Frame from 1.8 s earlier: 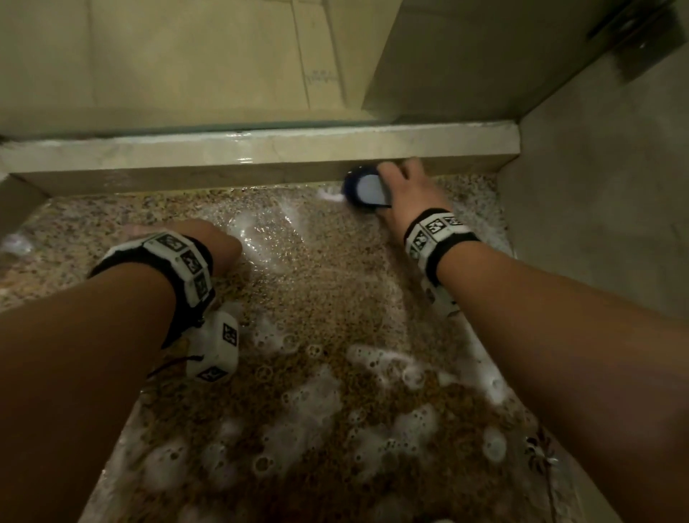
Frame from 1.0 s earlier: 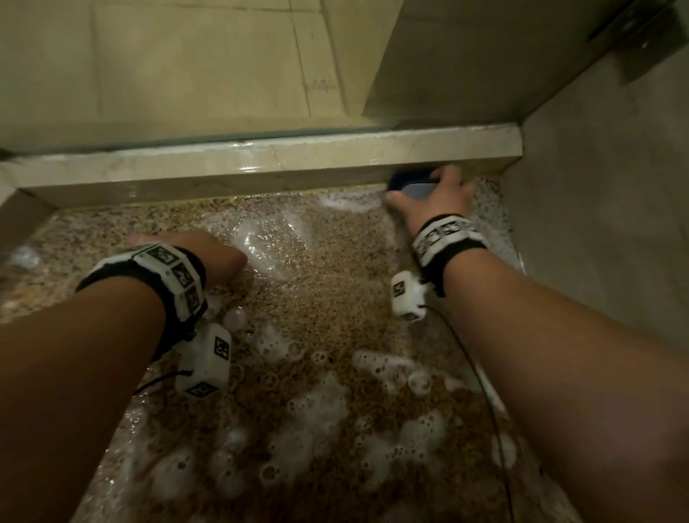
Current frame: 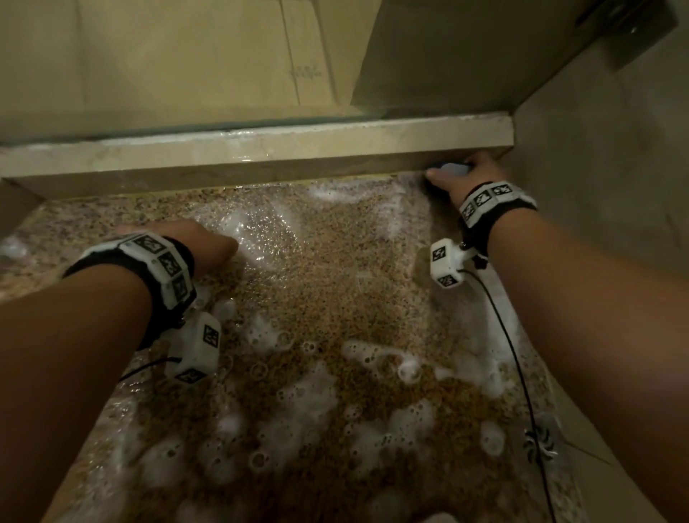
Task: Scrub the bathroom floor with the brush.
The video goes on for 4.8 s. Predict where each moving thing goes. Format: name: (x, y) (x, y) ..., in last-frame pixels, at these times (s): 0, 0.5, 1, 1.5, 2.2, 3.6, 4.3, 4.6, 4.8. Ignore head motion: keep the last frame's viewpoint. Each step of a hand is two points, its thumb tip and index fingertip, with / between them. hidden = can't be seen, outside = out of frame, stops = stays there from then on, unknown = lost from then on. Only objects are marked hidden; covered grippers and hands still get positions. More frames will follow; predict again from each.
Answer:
blue and grey scrub brush: (452, 176) (465, 173) (472, 194) (456, 187) (498, 198) (530, 351) (323, 207) (472, 237) (482, 236)
left hand: (233, 242)/(196, 247) (228, 235)/(198, 241) (233, 233)/(200, 238) (254, 251)/(191, 246) (268, 258)/(191, 240) (263, 264)/(210, 270) (203, 281)/(139, 226) (224, 272)/(208, 258) (220, 266)/(187, 235)
right hand: (423, 168)/(460, 165) (444, 157)/(492, 159) (444, 181)/(479, 191) (442, 169)/(480, 173) (489, 207)/(485, 186) (513, 339)/(527, 386) (306, 220)/(340, 209) (451, 238)/(482, 250) (460, 235)/(492, 246)

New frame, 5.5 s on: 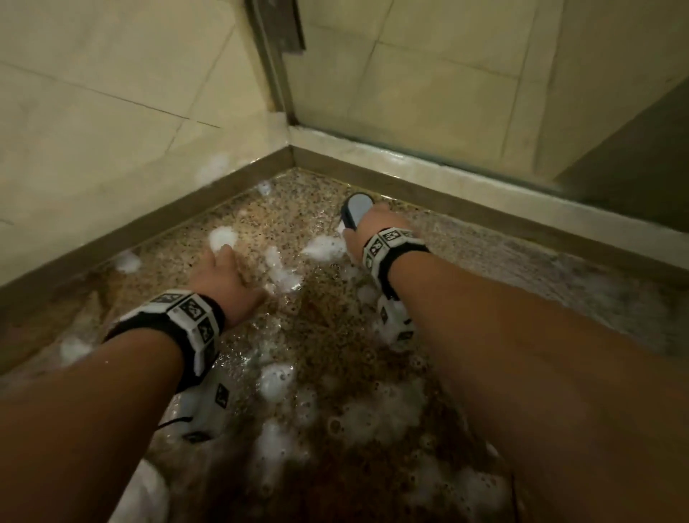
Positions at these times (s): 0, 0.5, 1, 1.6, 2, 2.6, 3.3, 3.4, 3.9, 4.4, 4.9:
blue and grey scrub brush: (357, 215) (459, 238) (449, 233) (422, 220) (507, 248) (375, 204) (378, 216) (380, 221) (405, 229) (346, 190) (321, 181)
left hand: (268, 288)/(226, 245) (332, 283)/(298, 215) (306, 307)/(293, 216) (308, 307)/(298, 217) (308, 304)/(295, 215) (307, 307)/(296, 217) (311, 305)/(272, 216) stops
right hand: (349, 226)/(380, 215) (445, 248)/(474, 249) (427, 237)/(457, 237) (403, 233)/(439, 227) (482, 248)/(513, 263) (361, 219)/(395, 208) (364, 222)/(399, 212) (376, 231)/(398, 216) (411, 239)/(424, 218) (351, 197)/(362, 182) (335, 185)/(349, 171)

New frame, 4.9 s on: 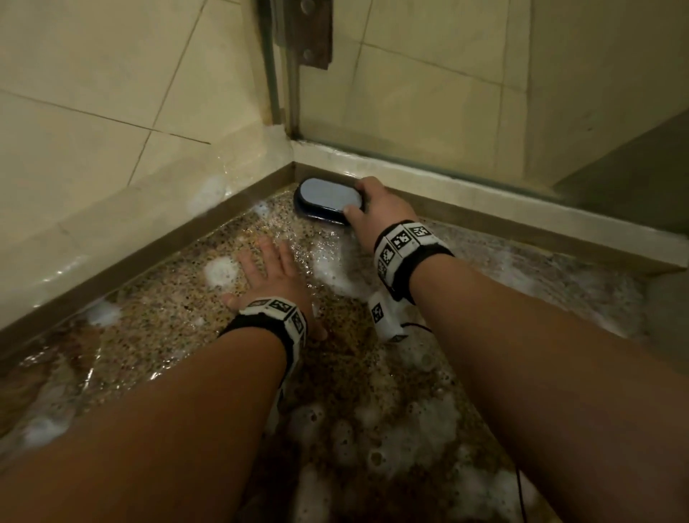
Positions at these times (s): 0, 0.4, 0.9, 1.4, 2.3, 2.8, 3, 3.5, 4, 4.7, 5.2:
blue and grey scrub brush: (329, 199) (304, 198) (348, 205) (326, 199) (306, 185) (404, 217) (372, 208) (297, 185) (387, 205) hidden hidden
right hand: (348, 204)/(357, 187) (311, 210)/(290, 178) (361, 226)/(334, 206) (343, 218)/(314, 194) (315, 206)/(302, 189) (414, 232)/(403, 218) (382, 227)/(374, 212) (304, 205)/(296, 190) (397, 222)/(392, 210) (398, 221)/(393, 212) (322, 197)/(316, 192)

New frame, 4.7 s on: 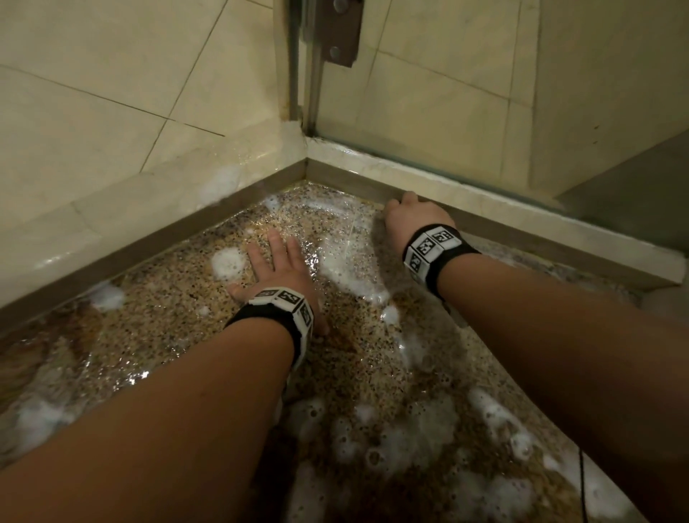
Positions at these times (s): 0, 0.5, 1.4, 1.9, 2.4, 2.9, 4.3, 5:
blue and grey scrub brush: hidden hidden (402, 249) (350, 249) (335, 223) (281, 231) (197, 260) (264, 152)
left hand: (331, 333)/(287, 239) (326, 325)/(289, 238) (317, 325)/(268, 241) (254, 369)/(182, 298) (245, 348)/(157, 275) stops
right hand: (406, 222)/(401, 213) (333, 193)/(327, 189) (382, 244)/(404, 215) (335, 250)/(353, 213) (327, 228)/(344, 199) (274, 241)/(283, 186) (196, 277)/(218, 236) (242, 157)/(281, 140)

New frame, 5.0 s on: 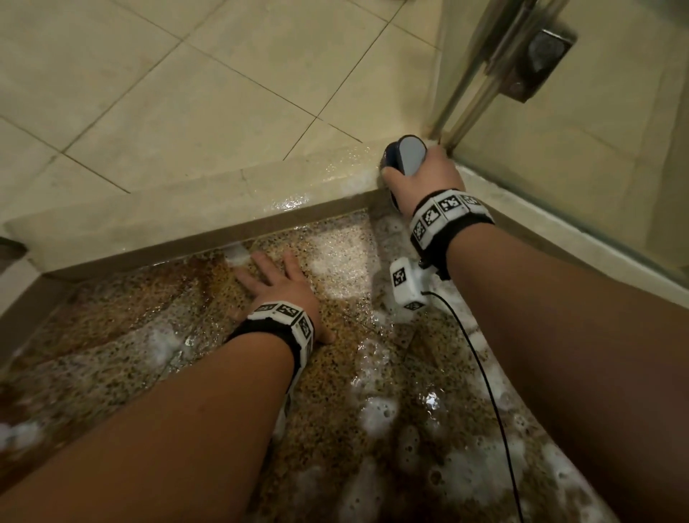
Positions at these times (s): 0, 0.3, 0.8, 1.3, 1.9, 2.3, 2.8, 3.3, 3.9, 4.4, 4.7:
blue and grey scrub brush: (406, 162) (331, 209) (345, 222) (360, 222) (371, 222) (440, 232) (335, 256) (338, 232) (317, 232) (332, 228) (308, 235)
left hand: (337, 336)/(281, 250) (336, 336)/(281, 250) (335, 337)/(281, 251) (336, 335)/(281, 250) (338, 336)/(284, 249) (337, 336)/(284, 251) (316, 338)/(280, 251) (277, 332)/(225, 262) (230, 361)/(168, 296) (246, 344)/(174, 274) (249, 342)/(173, 274)
right hand: (389, 162)/(421, 155) (323, 226)/(345, 198) (335, 243)/(362, 219) (352, 247)/(378, 222) (359, 236)/(395, 205) (428, 241)/(470, 211) (329, 274)/(356, 243) (327, 244)/(363, 227) (308, 250)/(342, 223) (322, 241)/(365, 224) (297, 251)/(328, 230)

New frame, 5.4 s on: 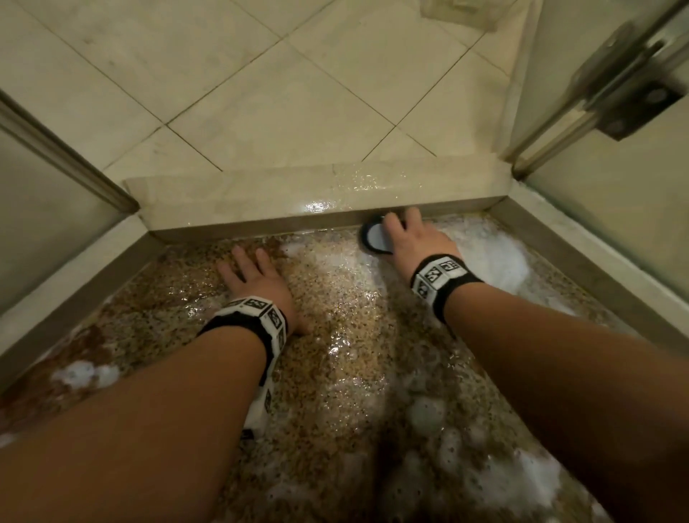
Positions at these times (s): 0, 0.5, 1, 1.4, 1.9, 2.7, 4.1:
blue and grey scrub brush: (384, 236) (288, 246) (302, 240) (403, 231) (375, 234) (363, 234) (514, 329)
left hand: (313, 326)/(254, 250) (307, 315)/(266, 253) (317, 325)/(262, 249) (315, 325)/(254, 249) (315, 324)/(253, 249) (317, 322)/(252, 249) (322, 325)/(274, 255)
right hand: (392, 257)/(392, 226) (286, 261)/(294, 230) (281, 252)/(300, 234) (386, 240)/(401, 224) (360, 243)/(378, 225) (348, 244)/(367, 229) (493, 330)/(536, 340)

